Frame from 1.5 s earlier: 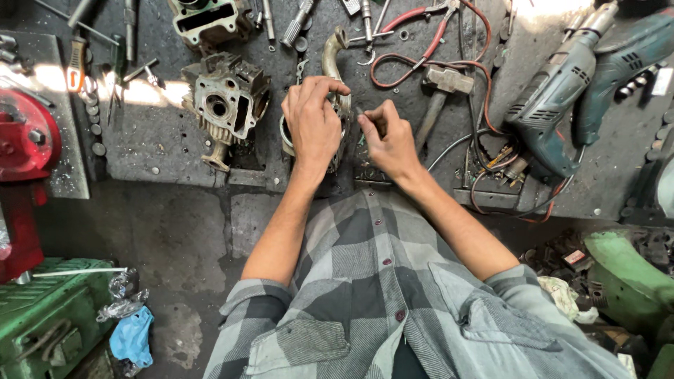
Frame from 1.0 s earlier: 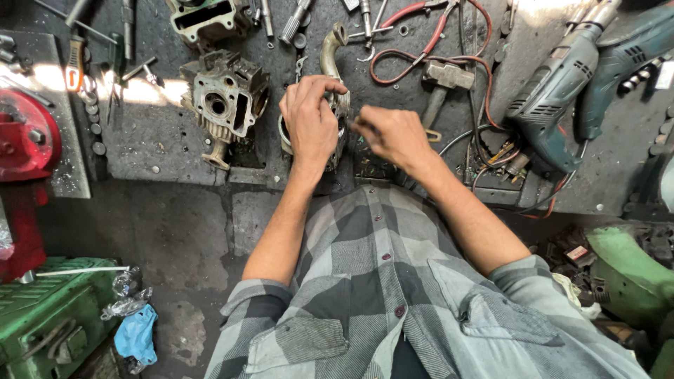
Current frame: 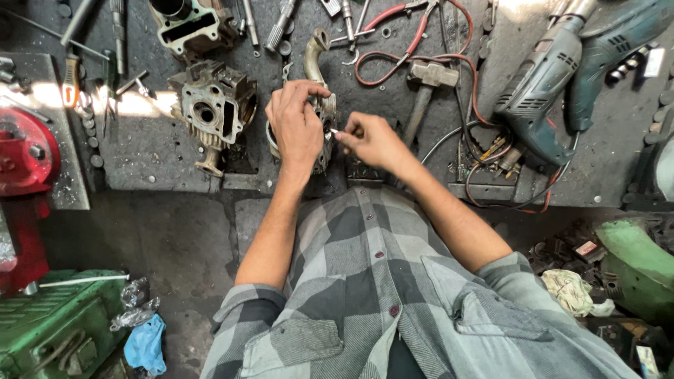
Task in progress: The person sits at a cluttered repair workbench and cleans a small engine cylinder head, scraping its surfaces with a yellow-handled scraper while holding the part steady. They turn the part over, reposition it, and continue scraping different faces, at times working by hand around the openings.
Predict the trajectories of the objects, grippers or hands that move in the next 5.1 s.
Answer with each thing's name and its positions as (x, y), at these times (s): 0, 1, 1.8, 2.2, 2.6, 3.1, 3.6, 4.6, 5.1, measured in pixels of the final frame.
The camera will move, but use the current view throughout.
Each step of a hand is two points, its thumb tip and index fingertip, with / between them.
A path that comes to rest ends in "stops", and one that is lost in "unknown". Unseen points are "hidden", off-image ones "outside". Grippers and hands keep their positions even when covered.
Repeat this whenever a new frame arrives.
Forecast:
silver cylinder head with intake pipe: (312, 128) (311, 129) (311, 124) (330, 122) (332, 110) (340, 112) stops
yellow-handled scraper knife: (342, 134) (407, 113) (418, 147) (471, 134) (460, 130) (401, 86) (408, 97) (396, 95) (413, 86)
left hand: (306, 103)/(324, 95) (304, 103)/(321, 94) (329, 47)/(307, 40) (293, 65)/(306, 65) (276, 143)/(271, 124) (290, 134)/(278, 128) (293, 129)/(278, 120) stops
right hand: (337, 136)/(350, 136) (341, 134)/(346, 125) (407, 132)/(402, 99) (480, 118)/(502, 64) (417, 110)/(407, 112) (365, 101)/(375, 101) (371, 102)/(381, 102) (370, 112)/(375, 108) (377, 106)/(383, 101)

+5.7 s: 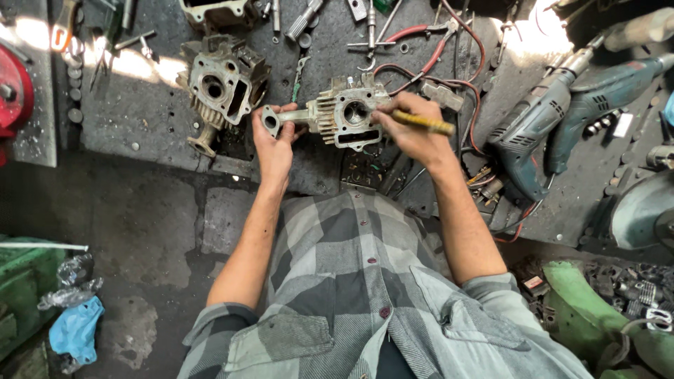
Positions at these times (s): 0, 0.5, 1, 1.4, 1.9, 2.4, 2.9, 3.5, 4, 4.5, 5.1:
yellow-handled scraper knife: (413, 120) (403, 136) (384, 149) (408, 138) (397, 131) (399, 141) (385, 147) (383, 123) (398, 119) (408, 125) (419, 117)
right hand: (374, 121)/(381, 118) (373, 129)/(380, 121) (368, 140)/(369, 129) (371, 128)/(382, 126) (361, 122)/(366, 119) (366, 131)/(375, 129) (359, 130)/(370, 129) (354, 120)/(360, 120) (366, 119)/(375, 121) (374, 120)/(379, 120) (380, 121)/(386, 117)

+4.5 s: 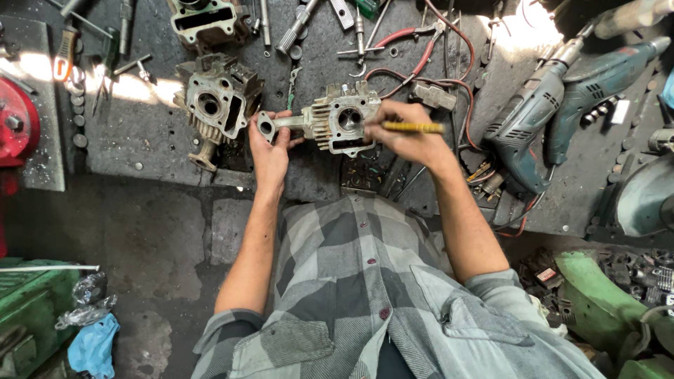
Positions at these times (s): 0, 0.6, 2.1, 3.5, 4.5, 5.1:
yellow-handled scraper knife: (402, 126) (413, 118) (438, 107) (436, 107) (429, 117) (419, 120)
right hand: (368, 124)/(373, 123) (375, 125)/(381, 120) (403, 107)/(406, 104) (403, 105)/(404, 100) (394, 114)/(398, 111) (384, 120)/(387, 113)

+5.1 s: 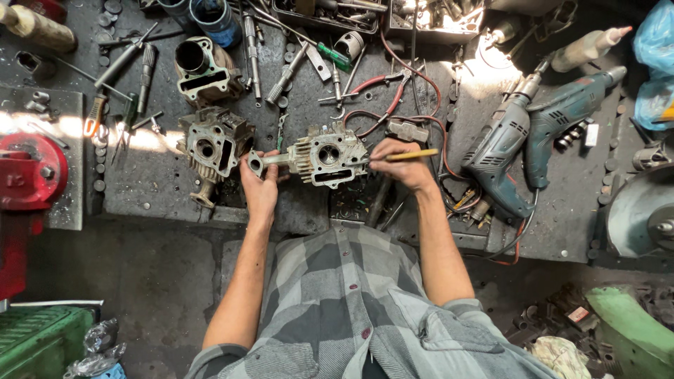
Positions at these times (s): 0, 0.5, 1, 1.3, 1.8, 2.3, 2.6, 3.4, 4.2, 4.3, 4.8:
yellow-handled scraper knife: (402, 156) (398, 151) (404, 143) (403, 146) (408, 163) (416, 159) (416, 164) (424, 180) (437, 165) (443, 166) (416, 174)
right hand: (371, 158)/(372, 151) (365, 163)/(366, 154) (369, 157)/(370, 150) (372, 150)/(374, 143) (380, 164)/(380, 157) (384, 165)/(383, 160) (389, 165)/(388, 161) (394, 166)/(401, 165) (409, 151)/(415, 155) (408, 154)/(415, 156) (383, 167)/(388, 166)

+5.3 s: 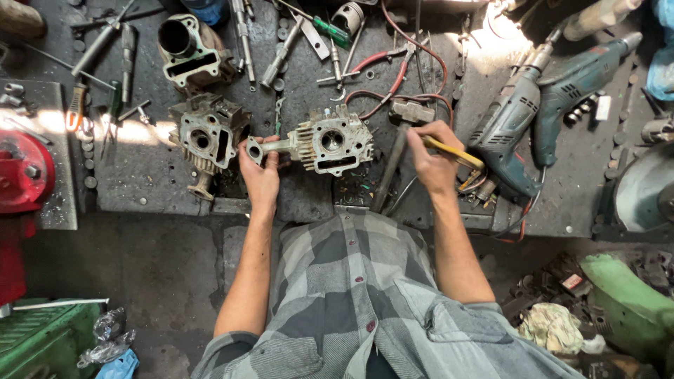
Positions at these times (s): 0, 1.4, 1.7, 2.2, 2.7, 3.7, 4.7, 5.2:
yellow-handled scraper knife: (445, 148) (419, 163) (421, 177) (416, 172) (401, 186) (453, 142) (437, 158) (433, 161)
right hand: (409, 131)/(415, 133) (385, 154)/(391, 152) (404, 142)/(410, 145) (386, 153)/(394, 157) (377, 166)/(384, 168) (414, 132)/(421, 134) (398, 154)/(407, 153) (397, 155)/(404, 155)

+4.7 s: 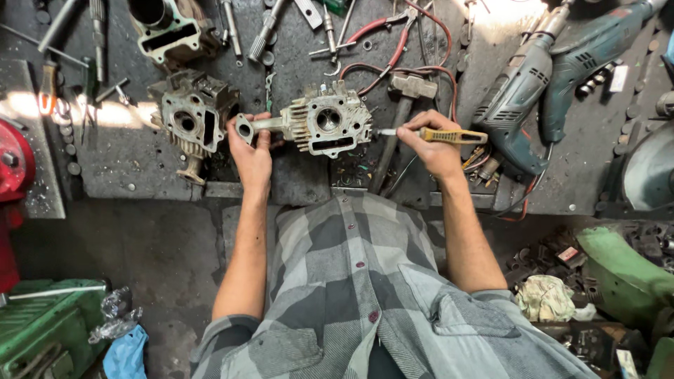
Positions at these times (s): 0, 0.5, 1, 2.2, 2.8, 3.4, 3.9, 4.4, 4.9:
yellow-handled scraper knife: (439, 135) (435, 138) (418, 141) (389, 138) (382, 132) (378, 126) (373, 129) (380, 135) (379, 142)
right hand: (398, 130)/(408, 130) (397, 132)/(404, 132) (383, 135)/(394, 136) (354, 129)/(363, 128) (349, 128)/(362, 130) (338, 124)/(341, 120) (336, 126)/(345, 126) (344, 127)/(352, 126) (346, 131)/(348, 127)

